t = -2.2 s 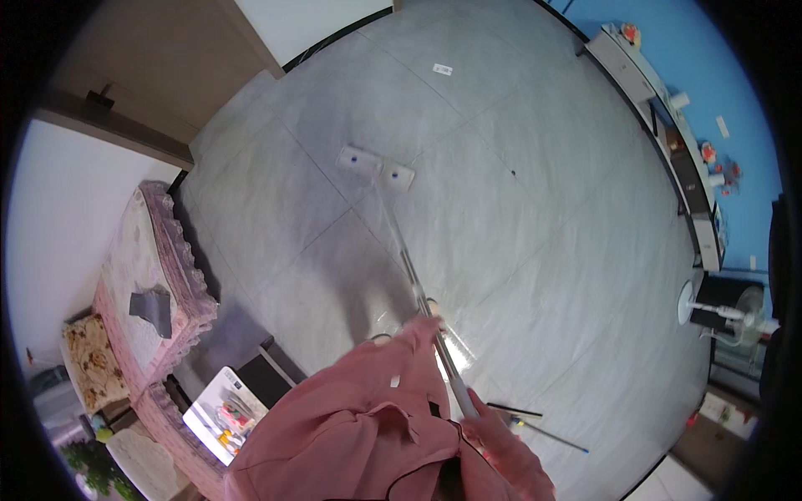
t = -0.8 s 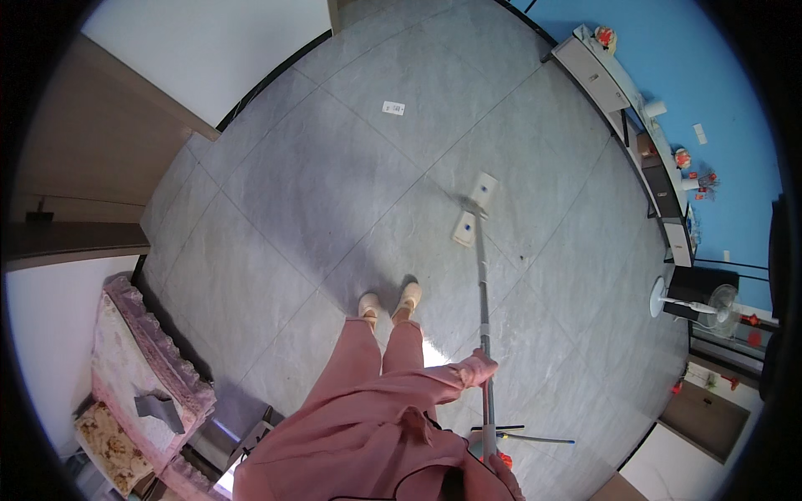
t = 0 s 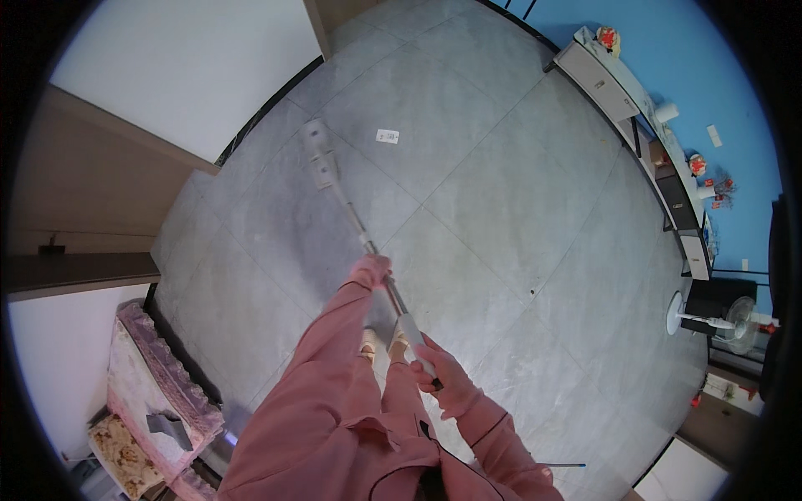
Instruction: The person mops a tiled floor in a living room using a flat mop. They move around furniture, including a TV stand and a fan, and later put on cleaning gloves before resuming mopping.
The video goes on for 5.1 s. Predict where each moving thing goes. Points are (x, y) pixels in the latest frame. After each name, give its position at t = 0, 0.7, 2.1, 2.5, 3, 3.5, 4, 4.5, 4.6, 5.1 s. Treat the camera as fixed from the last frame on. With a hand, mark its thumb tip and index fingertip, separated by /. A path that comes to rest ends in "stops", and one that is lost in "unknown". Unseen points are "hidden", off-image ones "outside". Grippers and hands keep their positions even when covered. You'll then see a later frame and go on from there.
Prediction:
flat mop with long metal handle: (363, 238) (519, 295) (242, 169) (228, 194) (288, 84) (431, 59) (411, 22) (416, 4) (432, 5) outside
small white paper label: (387, 137) (542, 241) (535, 237) stops
left hand: (385, 279)/(383, 274) (504, 361)/(506, 358) (298, 186)/(304, 193) (289, 196)/(296, 200) (335, 95)/(342, 100) (484, 93)/(484, 100) (444, 50)/(447, 56) (442, 34)/(442, 38) (458, 38)/(456, 42) (471, 23)/(470, 26)
right hand: (422, 351)/(414, 343) (513, 429)/(503, 436) (290, 203)/(307, 185) (309, 166)/(305, 157) (375, 60)/(376, 64) (535, 88)/(530, 80) (499, 31)/(483, 22) outside outside outside

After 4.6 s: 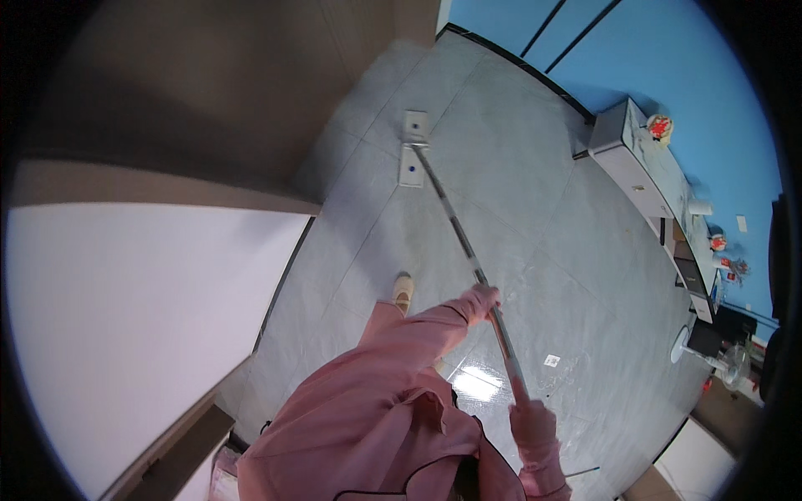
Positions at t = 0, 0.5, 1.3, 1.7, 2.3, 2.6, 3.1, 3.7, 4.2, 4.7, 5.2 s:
flat mop with long metal handle: (469, 250) (493, 231) (500, 133) (551, 162) (529, 70) (556, 98) (582, 112) (543, 63) (554, 86) (521, 47) (505, 72)
left hand: (502, 298)/(498, 303) (522, 296)/(520, 302) (511, 197)/(508, 194) (566, 225)/(563, 234) (539, 115)/(539, 122) (561, 156)/(559, 160) (575, 157)/(566, 159) (535, 99)/(531, 102) (547, 135)/(542, 136) (519, 85)/(516, 90) (514, 122)/(509, 129)
right hand: (516, 411)/(523, 381) (550, 410)/(556, 378) (559, 255)/(559, 233) (606, 310)/(606, 283) (586, 142)/(586, 133) (598, 168)/(602, 168) (593, 131)/(590, 158) (578, 91)/(568, 106) (580, 108)/(571, 126) (561, 74)/(551, 87) (570, 128)/(561, 142)

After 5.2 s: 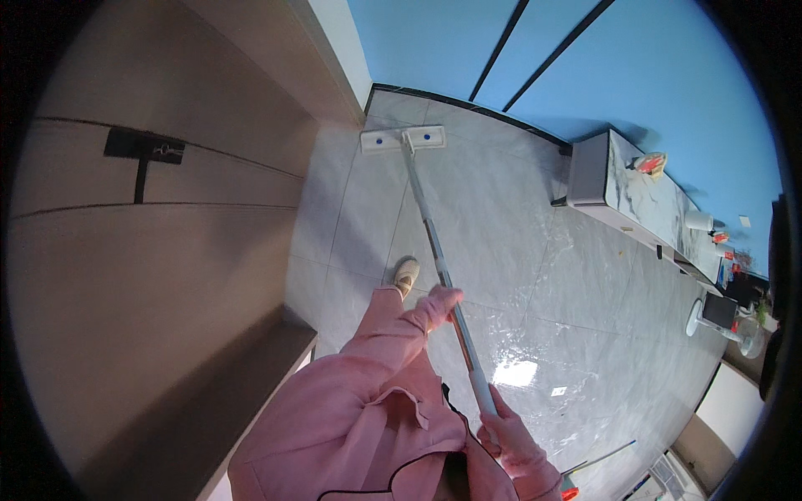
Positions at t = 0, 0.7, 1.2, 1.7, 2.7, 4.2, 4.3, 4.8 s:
flat mop with long metal handle: (436, 248) (397, 278) (408, 260) (532, 318) (603, 341) (652, 350) (653, 359) (667, 343)
left hand: (459, 297)/(456, 300) (433, 303)/(437, 311) (427, 272)/(431, 280) (528, 377)/(520, 389) (572, 361)/(569, 364) (622, 383)/(619, 383) (624, 391)/(621, 391) (640, 359)/(638, 361)
right hand: (484, 417)/(489, 391) (482, 422)/(480, 398) (489, 385)/(489, 359) (508, 484)/(520, 468) (565, 433)/(577, 420) (634, 439)/(632, 433) (638, 439)/(634, 434) (651, 416)/(651, 405)

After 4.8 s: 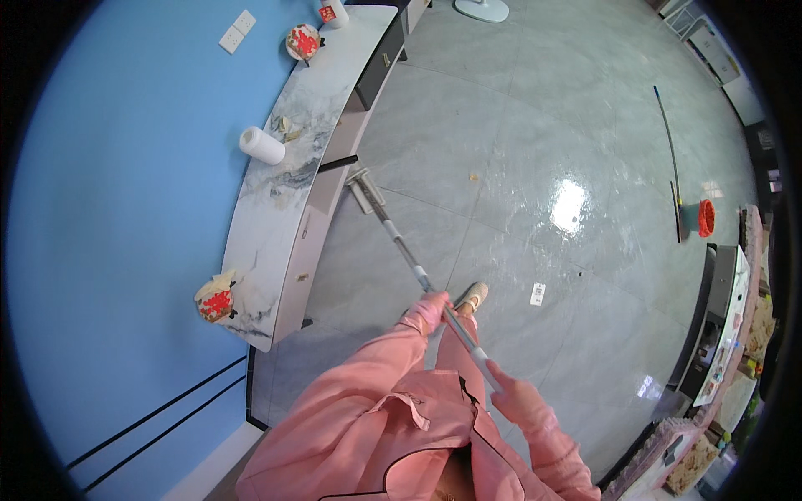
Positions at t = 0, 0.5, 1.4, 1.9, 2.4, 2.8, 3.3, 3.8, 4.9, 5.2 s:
flat mop with long metal handle: (412, 263) (511, 232) (454, 128) (509, 93) (524, 76) (508, 38) (559, 43) (502, 4) outside (543, 18)
left hand: (447, 297)/(449, 302) (529, 283)/(531, 289) (481, 166)/(484, 171) (545, 145)/(546, 152) (561, 130)/(560, 138) (532, 77)/(534, 83) (590, 74)/(593, 80) (524, 37)/(527, 40) (517, 20)/(518, 25) (580, 43)/(580, 48)
right hand: (496, 394)/(493, 361) (570, 375)/(575, 348) (563, 198)/(548, 175) (608, 175)/(604, 161) (630, 159)/(619, 142) (589, 85)/(583, 78) (662, 92)/(648, 78) (597, 24)/(580, 16) (561, 5)/(559, 10) (629, 32)/(625, 38)

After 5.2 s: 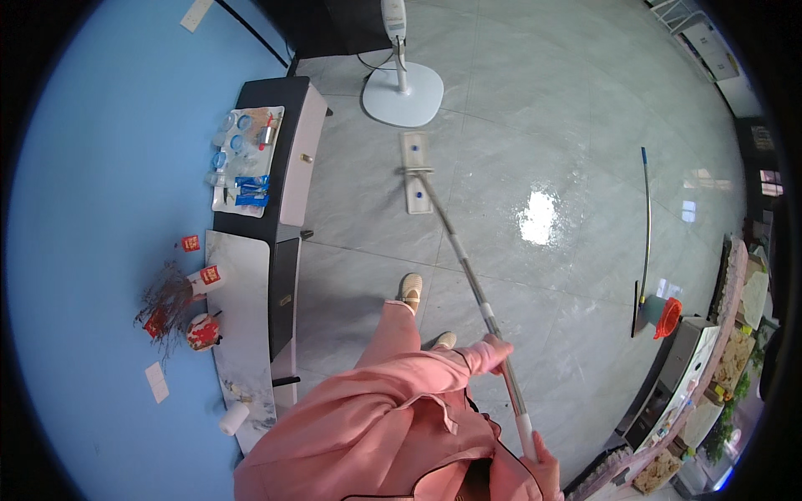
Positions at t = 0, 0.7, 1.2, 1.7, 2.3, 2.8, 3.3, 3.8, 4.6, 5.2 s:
flat mop with long metal handle: (472, 278) (433, 242) (401, 226) (421, 256) (450, 316) (380, 353) (422, 397) (574, 292) (582, 154) (546, 73)
white pedestal fan with pink rim: (400, 53) (400, 53) (400, 53) (400, 53) (400, 53) (400, 53) (400, 53) (400, 53) (400, 53) outside
left hand: (509, 346)/(506, 353) (481, 276)/(485, 286) (435, 239)/(441, 243) (463, 257)/(470, 261) (513, 314)/(521, 316) (423, 343)/(430, 345) (462, 363)/(460, 361) (612, 292)/(618, 300) (607, 186)/(601, 199) (406, 19)/(371, 24)
right hand: (526, 465)/(535, 441) (549, 373)/(540, 342) (516, 324)/(501, 290) (556, 337)/(539, 305) (606, 398)/(594, 364) (503, 416)/(484, 387) (543, 385)/(512, 387) (691, 350)/(682, 336) (653, 275)/(649, 255) (640, 192)/(633, 189)

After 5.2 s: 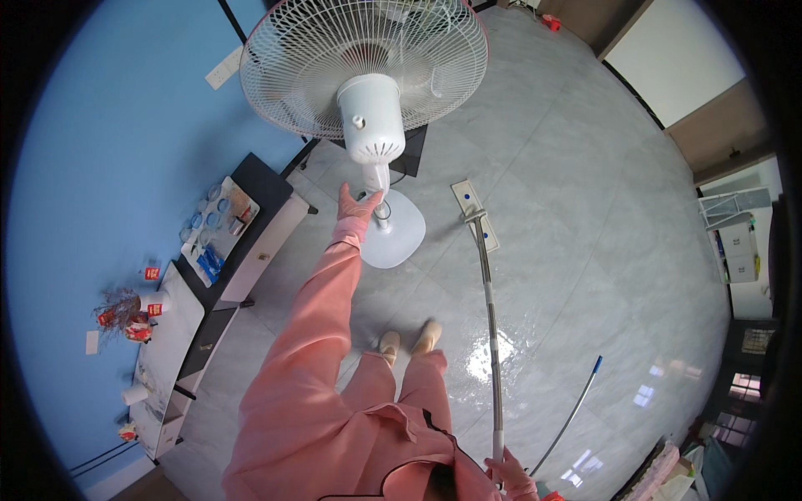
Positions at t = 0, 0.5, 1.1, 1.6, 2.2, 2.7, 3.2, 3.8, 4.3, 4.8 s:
flat mop with long metal handle: (490, 307) (499, 270) (506, 272) (507, 285) (504, 281) (490, 268) (437, 181) (431, 145) (277, 174) (270, 200)
white pedestal fan with pink rim: (372, 138) hidden hidden hidden hidden hidden (244, 370) stops
right hand: (487, 461)/(491, 450) (518, 409)/(522, 403) (533, 409)/(535, 400) (540, 413)/(541, 407) (572, 396)/(574, 390) (592, 360)/(590, 350) (514, 245)/(511, 240) (512, 130)/(507, 145) (433, 123)/(435, 132) (416, 127)/(416, 127)

